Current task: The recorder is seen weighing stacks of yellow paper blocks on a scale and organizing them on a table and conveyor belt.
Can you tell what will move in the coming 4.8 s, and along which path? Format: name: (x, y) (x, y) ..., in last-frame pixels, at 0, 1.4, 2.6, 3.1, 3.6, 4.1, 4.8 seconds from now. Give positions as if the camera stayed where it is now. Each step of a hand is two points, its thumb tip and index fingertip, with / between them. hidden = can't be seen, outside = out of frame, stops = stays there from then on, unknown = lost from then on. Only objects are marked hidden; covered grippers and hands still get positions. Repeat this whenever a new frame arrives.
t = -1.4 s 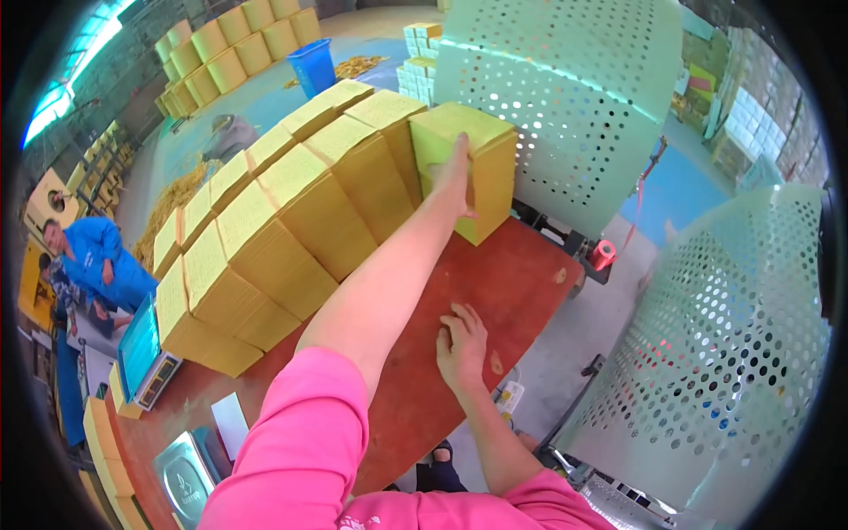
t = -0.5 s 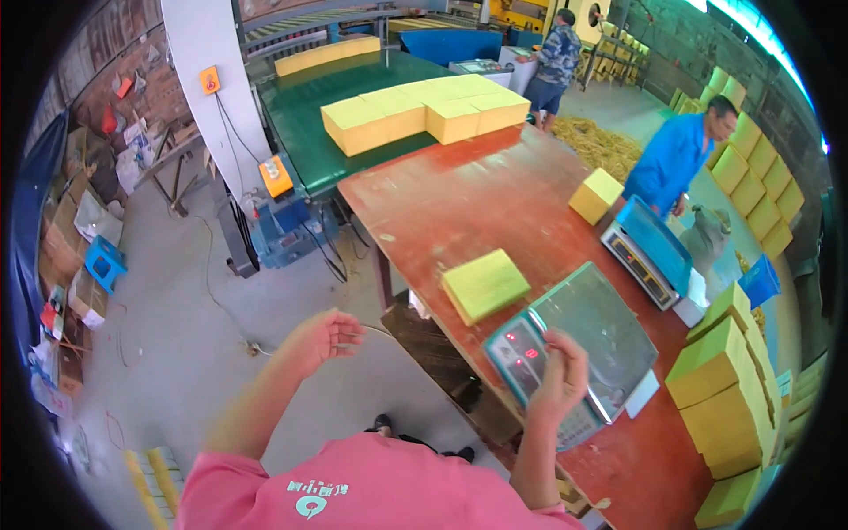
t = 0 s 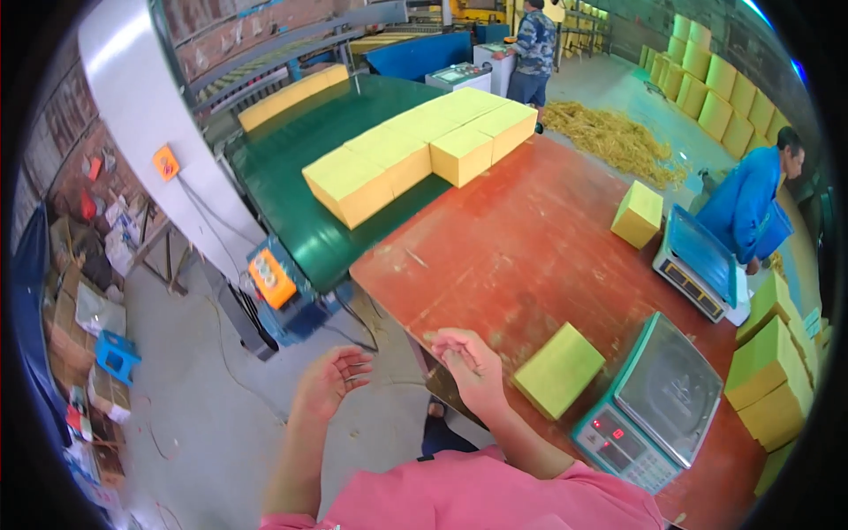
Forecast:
yellow paper block: (460, 156) (483, 185) (488, 238) (480, 335) (481, 336) (458, 368) (457, 330)
yellow paper block: (498, 134) (498, 134) (518, 183) (505, 242) (496, 252) stops
left hand: (334, 351)/(357, 353) (481, 171)/(475, 167) (531, 197)/(523, 164) (521, 263)/(508, 218) (486, 337)/(504, 295) (443, 375)/(467, 343) (413, 303)/(438, 300)
right hand: (449, 353)/(445, 334) (478, 282)/(480, 270) (521, 287)/(539, 275) (508, 341)/(531, 327) (489, 398)/(503, 385) (468, 399)/(465, 387) (479, 362)/(493, 349)

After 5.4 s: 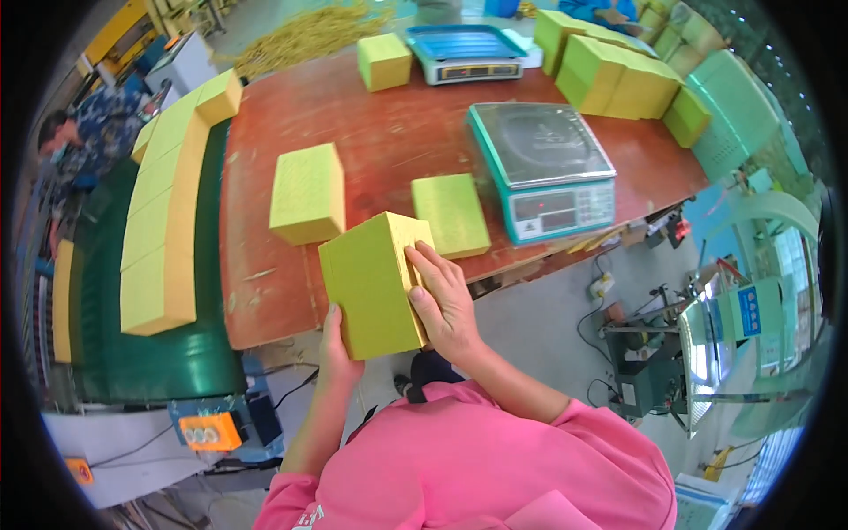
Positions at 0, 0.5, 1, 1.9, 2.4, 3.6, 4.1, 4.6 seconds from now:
yellow paper block: (378, 285) (556, 140) (546, 126) (563, 136) (563, 136) (563, 136) (563, 136) (556, 134)
yellow paper block: (307, 193) (307, 193) (307, 193) (343, 303) (321, 329) (556, 81) (548, 85) (543, 76)
left hand: (333, 306)/(355, 289) (511, 144)/(526, 146) (347, 137)/(309, 108) (309, 358)/(298, 344) (306, 352)/(308, 332) (563, 47)/(540, 58) (531, 44)/(518, 61) (516, 87)/(515, 90)
right hand: (413, 293)/(417, 251) (587, 146)/(589, 123) (562, 117)/(554, 100) (355, 281)/(354, 270) (352, 326)/(358, 304) (582, 93)/(567, 100) (579, 103)/(565, 104) (572, 84)/(549, 82)

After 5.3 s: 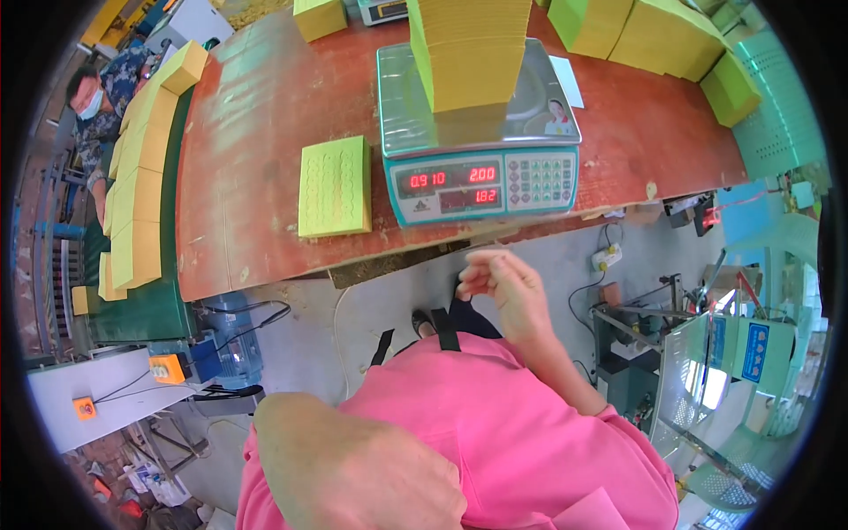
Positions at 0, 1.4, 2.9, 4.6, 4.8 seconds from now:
thin bunch of yellow paper sheets: hidden (325, 195) (334, 222) hidden hidden
left hand: outside (339, 257)/(328, 223) (310, 252)/(303, 237) (334, 23)/(333, 37) (303, 174)/(301, 180)
right hand: (498, 260)/(474, 259) (557, 206)/(543, 203) (361, 243)/(354, 227) outside (594, 124)/(583, 112)

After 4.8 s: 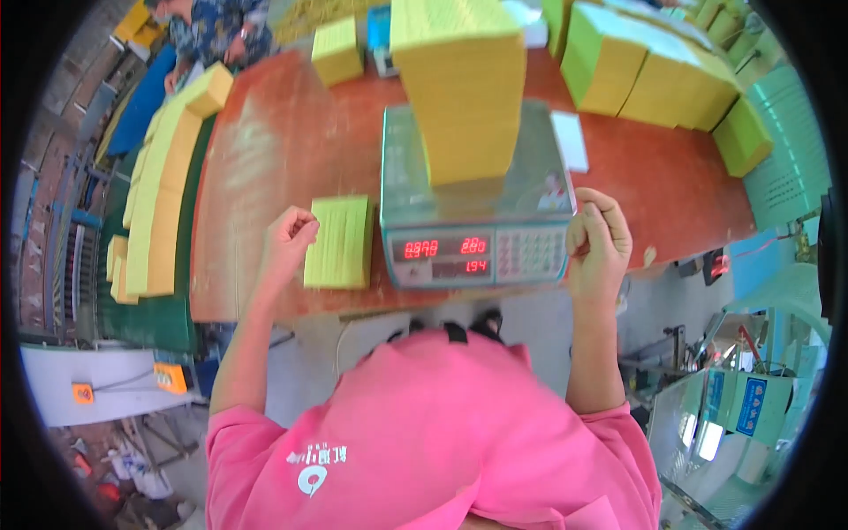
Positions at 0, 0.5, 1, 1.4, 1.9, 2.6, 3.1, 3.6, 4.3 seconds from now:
yellow paper block: (468, 148) (468, 148) (468, 148) (455, 152) (506, 188) (676, 191) (716, 175) (732, 164) (713, 99)
yellow paper block: (458, 64) (458, 64) (458, 64) (445, 56) (470, 119) (660, 144) (721, 134) (737, 131) (711, 72)
left hand: (314, 223)/(312, 228) (345, 284)/(340, 263) (322, 160)/(329, 140) (414, 4)/(426, 29) (435, 61)/(444, 86) (637, 98)/(630, 119) (724, 124)/(713, 132) (735, 118)/(721, 123) (614, 168)/(620, 174)
right hand: (588, 206)/(578, 194) (564, 232)/(552, 219) (566, 197)/(555, 183) (504, 92)/(492, 80) (544, 247)/(531, 221) (665, 219)/(648, 208) (723, 184)/(713, 183) (718, 187)/(725, 184) (695, 162)/(691, 152)

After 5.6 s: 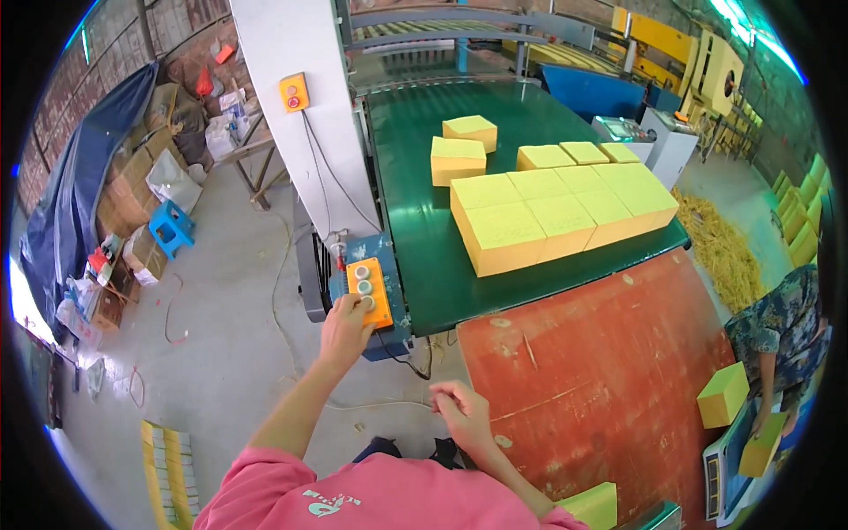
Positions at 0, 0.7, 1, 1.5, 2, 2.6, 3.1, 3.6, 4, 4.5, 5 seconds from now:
yellow paper block: (506, 240) (506, 240) (506, 240) (506, 240) (506, 240) (506, 240) (506, 240) (554, 348) (518, 443) outside outside
left hand: (370, 324)/(368, 303) (370, 329)/(374, 302) (373, 331)/(379, 303) (376, 321)/(385, 294) (368, 309)/(385, 287) (363, 300)/(381, 282) (355, 302)/(371, 280) (568, 369)/(584, 329) (502, 468)/(543, 431) (619, 509)/(623, 512) outside
right hand: (439, 397)/(432, 391) (374, 344)/(393, 314) (356, 365)/(375, 343) (343, 405)/(354, 384) (346, 477)/(362, 463) (354, 494)/(370, 481) (403, 487)/(421, 473) (440, 461)/(452, 445) (463, 473)/(480, 448) outside unknown

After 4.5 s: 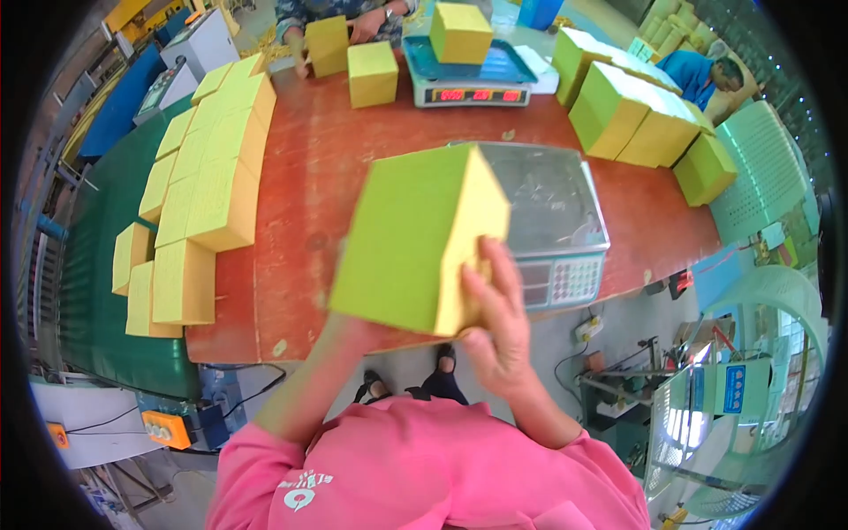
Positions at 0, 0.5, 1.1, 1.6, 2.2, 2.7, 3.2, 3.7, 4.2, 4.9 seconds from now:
yellow paper block: (421, 238) (545, 192) (539, 203) (539, 203) (539, 203) (539, 203) (539, 203) (531, 228) (527, 185) (535, 183)
yellow paper block: (225, 209) (225, 209) (228, 208) (271, 315) (285, 373) (527, 163) (547, 140) (542, 143) (532, 108) (537, 135)
left hand: (375, 248)/(397, 235) (479, 229)/(518, 244) (236, 213)/(208, 194) (257, 356)/(235, 307) (265, 397)/(253, 362) (498, 221)/(495, 150) (541, 94)/(529, 109) (466, 119)/(469, 122) (482, 112)/(495, 109) (458, 300)/(473, 290)
right hand: (455, 331)/(454, 274) (579, 210)/(566, 178) (475, 293)/(455, 254) (268, 290)/(268, 264) (295, 371)/(308, 341) (595, 174)/(557, 162) (585, 147)/(564, 153) (590, 163)/(571, 150) (566, 122)/(539, 118) (607, 280)/(587, 278)

